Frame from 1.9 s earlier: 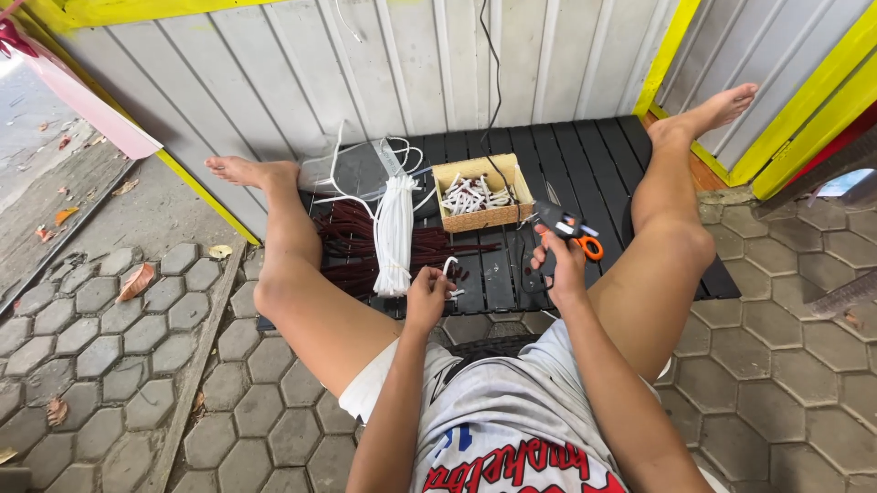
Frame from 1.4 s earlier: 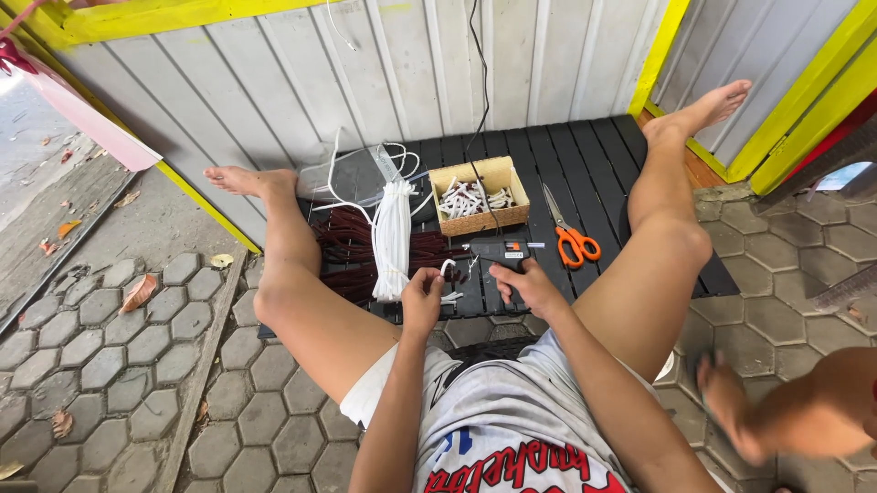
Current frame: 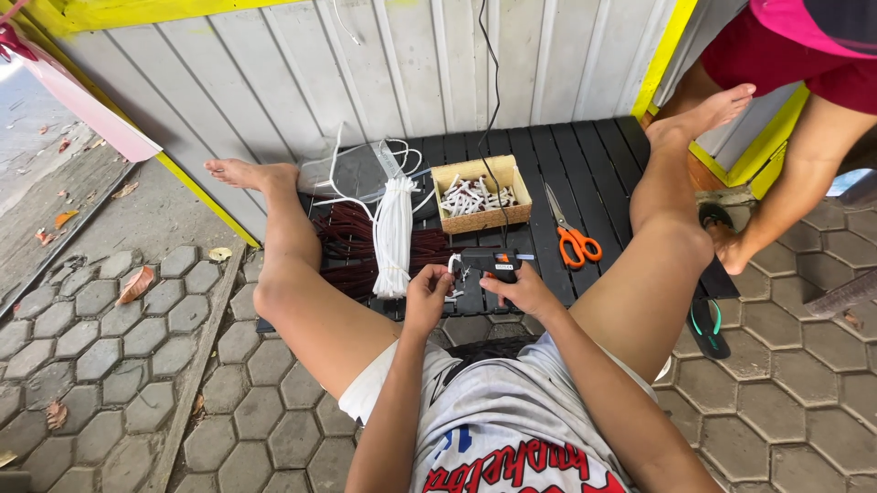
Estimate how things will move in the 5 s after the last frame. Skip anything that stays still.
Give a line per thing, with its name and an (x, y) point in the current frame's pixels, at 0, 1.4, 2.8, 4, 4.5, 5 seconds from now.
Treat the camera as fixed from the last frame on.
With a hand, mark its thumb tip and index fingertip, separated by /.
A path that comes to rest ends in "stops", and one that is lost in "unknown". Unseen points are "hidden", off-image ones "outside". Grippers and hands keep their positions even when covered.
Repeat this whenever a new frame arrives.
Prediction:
black hot glue gun: (493, 260) (494, 265) (495, 268) (492, 300) stops
short white pipe cleaner piece: (452, 262) (452, 261) (452, 262) (401, 263) (410, 262) (442, 261)
left hand: (446, 274)/(451, 273) (447, 272)/(450, 271) (446, 272)/(449, 270) (392, 259)/(394, 259) (410, 261)/(412, 260) (444, 271)/(447, 269)
right hand: (481, 283)/(485, 281) (479, 282)/(481, 278) (475, 289)/(479, 280) (527, 273)/(532, 263) (527, 272)/(526, 268) (533, 248)/(536, 243)

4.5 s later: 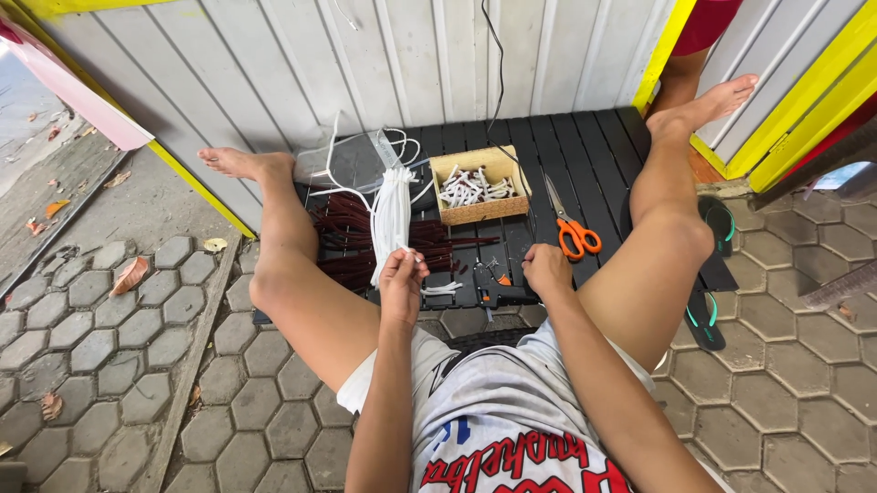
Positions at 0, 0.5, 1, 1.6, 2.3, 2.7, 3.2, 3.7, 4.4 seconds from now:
short white pipe cleaner piece: (408, 253) (441, 253) (466, 262) (468, 265) stops
left hand: (408, 253)/(411, 252) (443, 262)/(446, 261) (459, 275)/(462, 275) stops
right hand: (527, 264)/(526, 259) (534, 240)/(536, 234) (481, 261)/(479, 254) (478, 261)/(477, 256) (475, 264)/(474, 260) (479, 261)/(478, 255) (477, 266)/(476, 257) stops

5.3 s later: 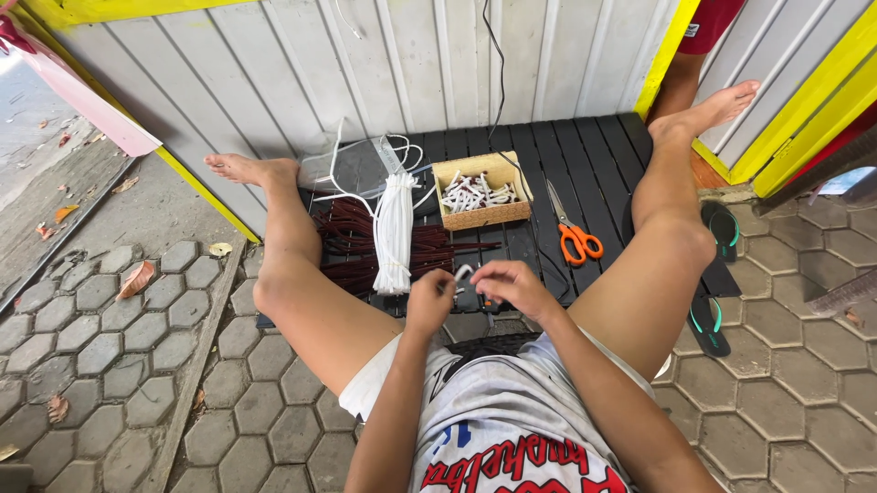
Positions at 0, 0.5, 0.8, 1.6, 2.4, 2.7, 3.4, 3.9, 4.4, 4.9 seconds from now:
short white pipe cleaner piece: (463, 271) (447, 258) (445, 260) (505, 226) (505, 226) (505, 226) (529, 225) (466, 169) hidden hidden
left hand: (452, 282)/(455, 281) (446, 269)/(450, 266) (445, 267)/(449, 264) (462, 209)/(452, 202) (494, 243)/(494, 242) (489, 237)/(488, 235) (516, 238)/(519, 235) (461, 181)/(458, 179) (480, 263)/(486, 266) (455, 271)/(459, 279)
right hand: (478, 283)/(471, 280) (483, 276)/(481, 270) (486, 272)/(487, 268) (496, 273)/(496, 271) (498, 269)/(493, 270) (490, 277)/(484, 279) (523, 240)/(535, 219) (459, 299)/(463, 300) (481, 265)/(480, 262) (500, 255)/(498, 248)

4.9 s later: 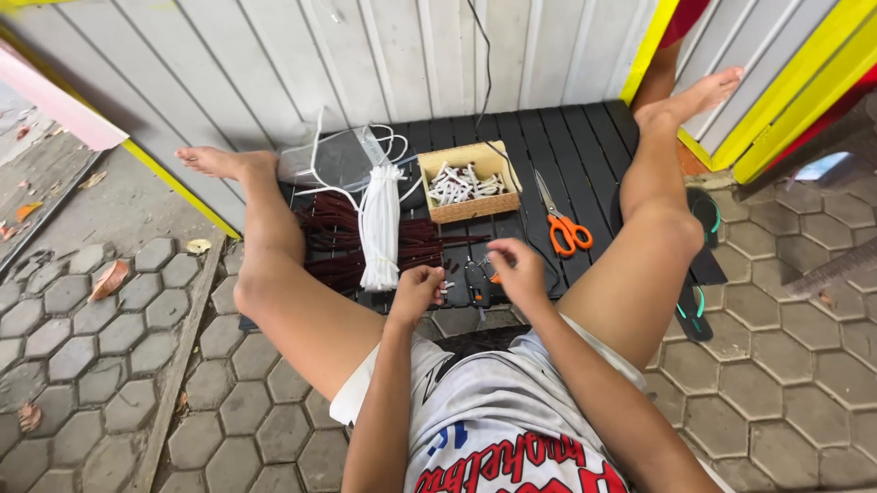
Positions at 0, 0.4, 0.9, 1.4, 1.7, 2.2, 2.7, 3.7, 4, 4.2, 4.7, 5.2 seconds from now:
short white pipe cleaner piece: hidden hidden hidden (438, 284) (434, 277) (461, 272) (465, 275) (442, 266) (458, 266) (461, 272) (464, 267) (470, 263)
left hand: (443, 269)/(447, 277) (459, 343)/(461, 343) (434, 286)/(432, 280) (430, 291)/(427, 289) (424, 286)/(424, 286) (448, 276)/(451, 274) (457, 276)/(462, 276) (446, 263)/(451, 262) (457, 274)/(455, 270) (456, 276)/(458, 274) stops
right hand: (489, 253)/(487, 246) (536, 248)/(527, 251) (501, 252)/(494, 255) (487, 264)/(486, 270) (486, 265)/(485, 271) (470, 268)/(463, 256) (471, 274)/(466, 272) (458, 286)/(456, 289) (472, 264)/(468, 266) (468, 269)/(464, 272) (475, 262)/(471, 265) (482, 257)/(475, 260)

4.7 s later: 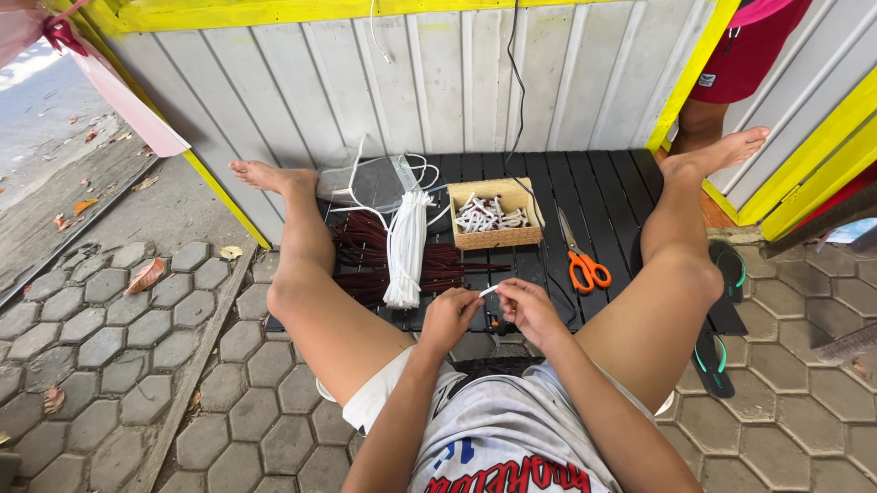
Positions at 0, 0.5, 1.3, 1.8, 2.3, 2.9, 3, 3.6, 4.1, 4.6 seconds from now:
short white pipe cleaner piece: (488, 290) (494, 287) (442, 268) (457, 266) (482, 280) (484, 280) (486, 279) (480, 292) hidden hidden
left hand: (479, 299)/(482, 297) (484, 297)/(488, 296) (439, 276)/(439, 275) (455, 281)/(461, 278) (481, 292)/(484, 293) (486, 293)/(485, 292) (487, 295)/(487, 291) (480, 294)/(481, 296) (482, 308)/(482, 308) (482, 309)/(483, 311)
right hand: (499, 286)/(495, 289) (506, 282)/(498, 284) (477, 294)/(476, 287) (515, 286)/(516, 278) (481, 304)/(480, 294) (490, 297)/(485, 295) (492, 293)/(488, 293) (483, 300)/(480, 287) (483, 302)/(476, 298) (485, 305)/(479, 305)

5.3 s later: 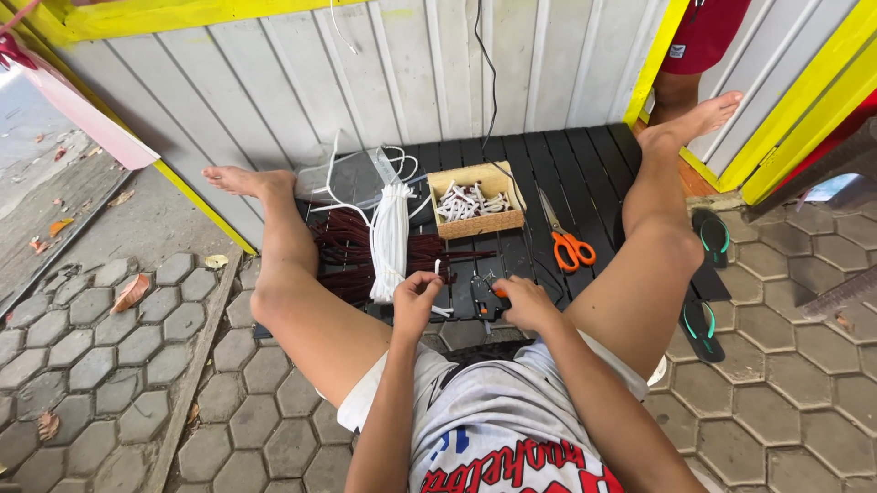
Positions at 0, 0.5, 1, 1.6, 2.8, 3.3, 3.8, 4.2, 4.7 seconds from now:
black hot glue gun: (489, 297) (477, 272) (484, 275) (483, 280) (485, 302) stops
short white pipe cleaner piece: (437, 267) (446, 273) (450, 274) (449, 272) (462, 272) (460, 272) (469, 281) stops
left hand: (439, 281)/(442, 278) (447, 285)/(451, 283) (450, 285)/(452, 285) (449, 286)/(452, 284) (467, 287)/(469, 285) (465, 289)/(468, 288) (466, 293)/(455, 290) stops
right hand: (504, 316)/(495, 291) (478, 282)/(489, 303) (478, 286)/(496, 303) (478, 291)/(491, 305) (471, 293)/(467, 283) (490, 279)/(490, 277) (487, 274)/(489, 270) (483, 281)/(479, 274) (480, 284)/(475, 278)

